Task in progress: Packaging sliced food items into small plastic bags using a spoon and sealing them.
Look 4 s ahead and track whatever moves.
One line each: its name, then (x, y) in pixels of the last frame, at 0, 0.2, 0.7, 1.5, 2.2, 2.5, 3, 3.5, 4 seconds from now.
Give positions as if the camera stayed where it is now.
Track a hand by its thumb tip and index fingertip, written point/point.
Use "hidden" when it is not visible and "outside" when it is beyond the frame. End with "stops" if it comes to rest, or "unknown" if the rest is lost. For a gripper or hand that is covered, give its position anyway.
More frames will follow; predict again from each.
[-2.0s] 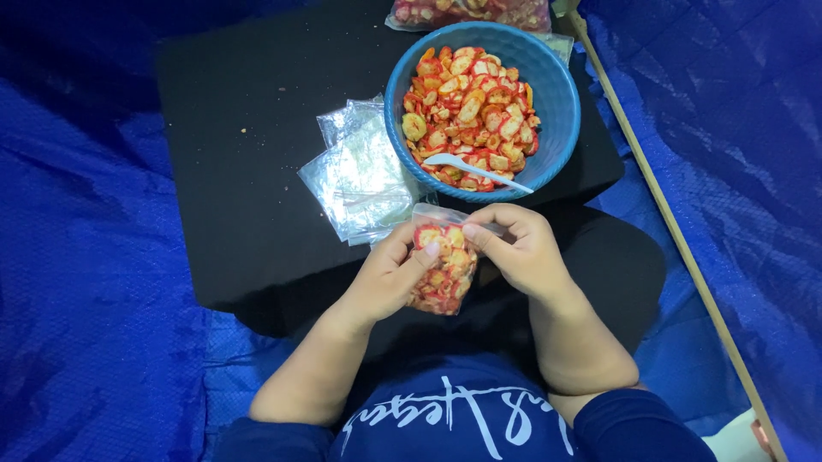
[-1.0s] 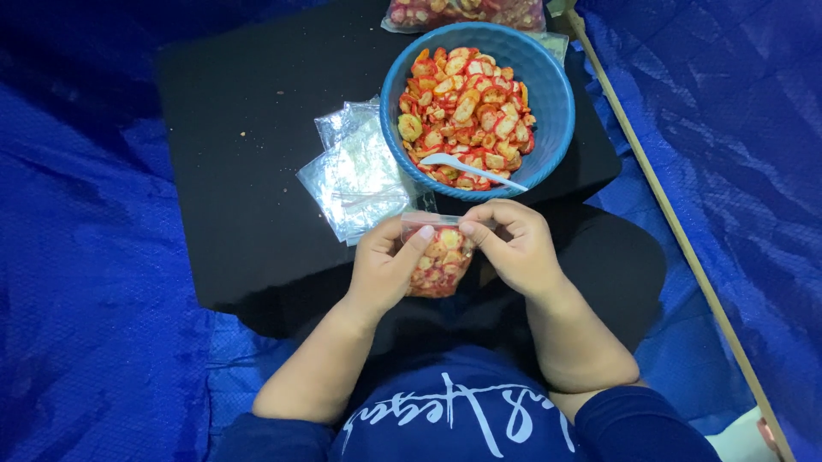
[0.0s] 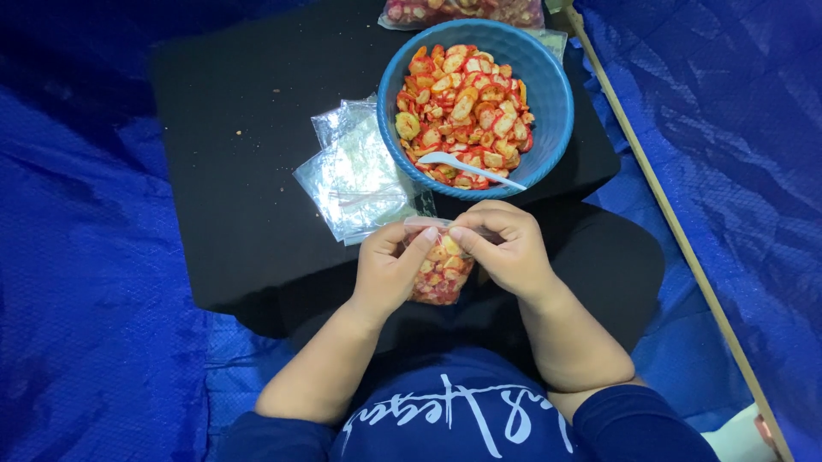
small zip bag filled with red slices: (439, 263) (439, 263) (439, 264) (440, 267) (439, 266) (435, 262) (437, 263) (448, 236) (434, 223)
left hand: (437, 236)/(443, 229) (438, 237)/(442, 230) (438, 236)/(440, 225) (439, 239)/(440, 229) (438, 240)/(438, 231) (432, 238)/(434, 230) (436, 239)/(438, 231) (438, 253)/(422, 210) (413, 238)/(438, 221)
right hand: (453, 234)/(451, 235) (454, 233)/(451, 234) (453, 236)/(451, 235) (452, 240)/(447, 239) (450, 240)/(446, 240) (453, 238)/(453, 240) (451, 241)/(451, 241) (479, 238)/(480, 241) (446, 278)/(441, 277)

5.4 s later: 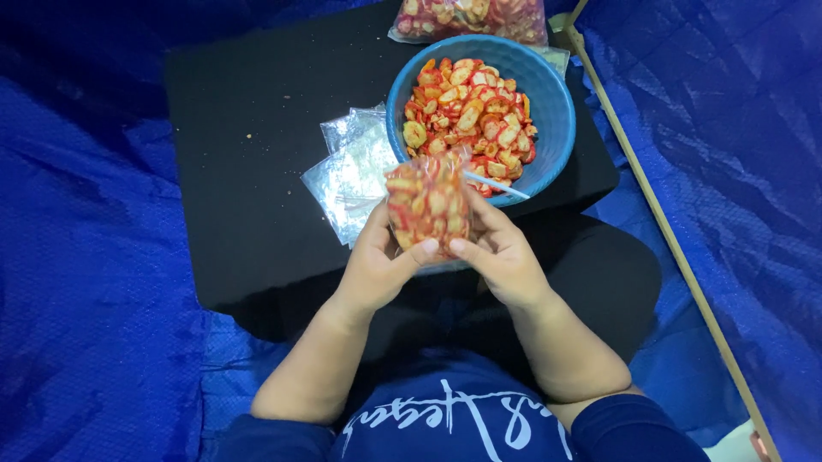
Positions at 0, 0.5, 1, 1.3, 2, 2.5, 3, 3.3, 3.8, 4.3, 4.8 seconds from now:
small zip bag filled with red slices: (429, 212) (425, 215) (427, 215) (416, 217) (268, 170) (218, 96) (200, 94) (189, 88) stops
left hand: (439, 246)/(424, 197) (426, 238)/(415, 194) (402, 235)/(387, 180) (422, 251)/(409, 206) (286, 202)/(216, 153) (218, 110)/(179, 76) (226, 123)/(208, 96) (215, 120)/(198, 89) (222, 121)/(217, 108) (246, 142)/(248, 144) (282, 123)/(290, 116)
right hand: (449, 244)/(459, 181) (446, 260)/(443, 210) (444, 244)/(447, 193) (436, 247)/(441, 192) (328, 237)/(319, 176) (328, 236)/(321, 198) (319, 233)/(312, 201) (337, 221)/(332, 206) (360, 222)/(348, 206) (360, 221)/(348, 206) (360, 215)/(340, 187)

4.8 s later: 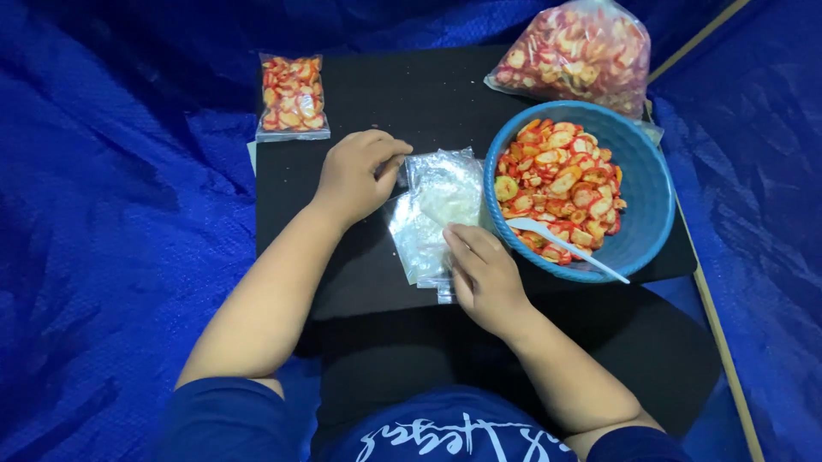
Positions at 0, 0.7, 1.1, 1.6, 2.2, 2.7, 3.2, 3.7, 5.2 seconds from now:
small clear zip bag: (450, 205) (521, 261) (538, 263) (561, 284) (554, 287) (542, 290) (525, 275) (497, 194) (501, 208)
white plastic spoon: (564, 245) (564, 245) (564, 245) (564, 245) (564, 245) (564, 245) (564, 245) (564, 245) (601, 229)
left hand: (400, 155)/(407, 150) (519, 260)/(522, 252) (532, 269)/(522, 269) (560, 287)/(569, 299) (548, 300)/(547, 250) (507, 258)/(543, 233) (499, 296)/(549, 216) (497, 238)/(497, 152) (502, 247)/(499, 167)
right hand: (453, 256)/(443, 227) (536, 257)/(553, 227) (553, 266)/(554, 257) (546, 280)/(541, 264) (529, 306)/(553, 263) (524, 322)/(551, 260) (505, 298)/(530, 243) (559, 276)/(567, 247) (617, 225)/(624, 226)

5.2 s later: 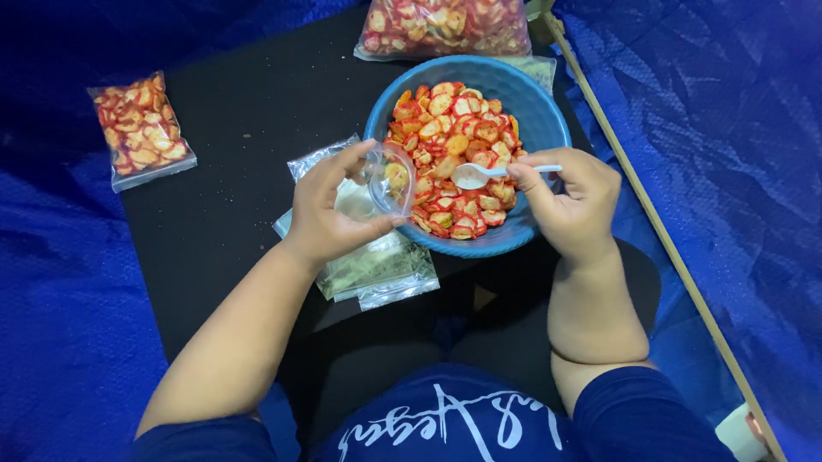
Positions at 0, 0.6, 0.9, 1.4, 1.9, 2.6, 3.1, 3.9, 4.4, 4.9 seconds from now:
white plastic spoon: (503, 172) (496, 170) (492, 174) (501, 166) (481, 172) (461, 190) (480, 190) (491, 170) (473, 178) (468, 185)
right hand: (512, 165)/(521, 164) (518, 154)/(521, 152) (508, 166)/(514, 164) (551, 153)/(550, 158) (541, 190)/(522, 173) (475, 216)/(475, 205) (497, 195)/(492, 189) (528, 152)/(527, 156) (491, 179)/(494, 178) (486, 191)/(487, 190)

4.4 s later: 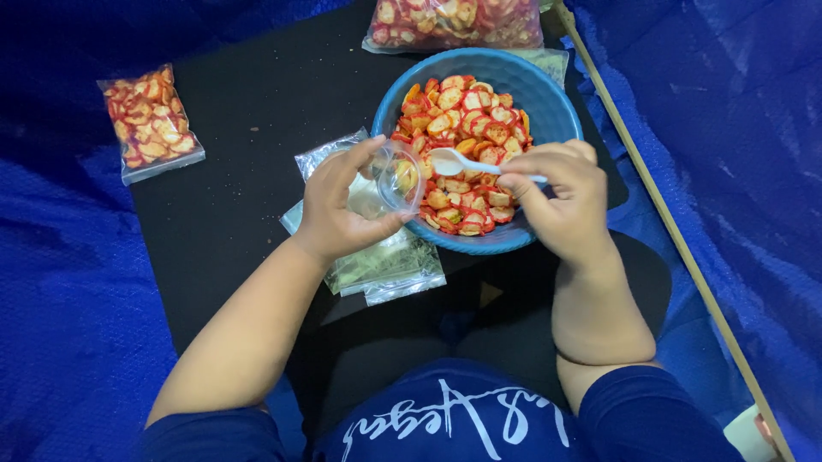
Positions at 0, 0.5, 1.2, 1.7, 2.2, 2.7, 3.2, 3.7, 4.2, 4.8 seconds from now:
white plastic spoon: (487, 168) (482, 175) (476, 187) (492, 160) (469, 175) (495, 161) (472, 175) (457, 181) (450, 183) (501, 168)
right hand: (501, 172)/(505, 172) (497, 185)/(497, 183) (492, 198)/(488, 196) (520, 185)/(515, 180) (495, 198)/(492, 197) (518, 178)/(539, 175) (487, 190)/(485, 180) (476, 191)/(470, 189) (481, 192)/(475, 191) (555, 152)/(540, 156)

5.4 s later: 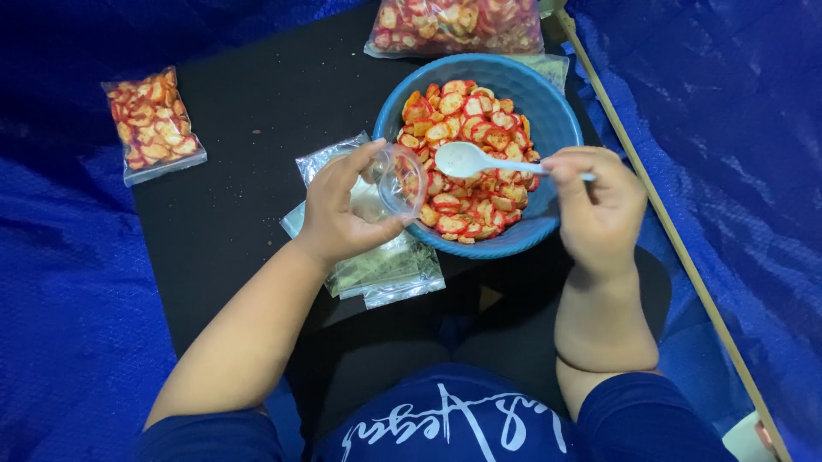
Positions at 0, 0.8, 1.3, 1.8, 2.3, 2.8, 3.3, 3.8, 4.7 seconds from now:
white plastic spoon: (509, 164) (463, 191) (486, 183) (470, 182) (495, 161) (488, 161) (572, 156) (520, 208) (487, 184)
right hand: (555, 163)/(544, 168) (492, 194)/(484, 196) (526, 191)/(520, 190) (497, 191)/(487, 190) (533, 168)/(522, 164) (532, 178)/(524, 183) (584, 162)/(588, 161) (525, 208)/(529, 200) (512, 186)/(519, 188)

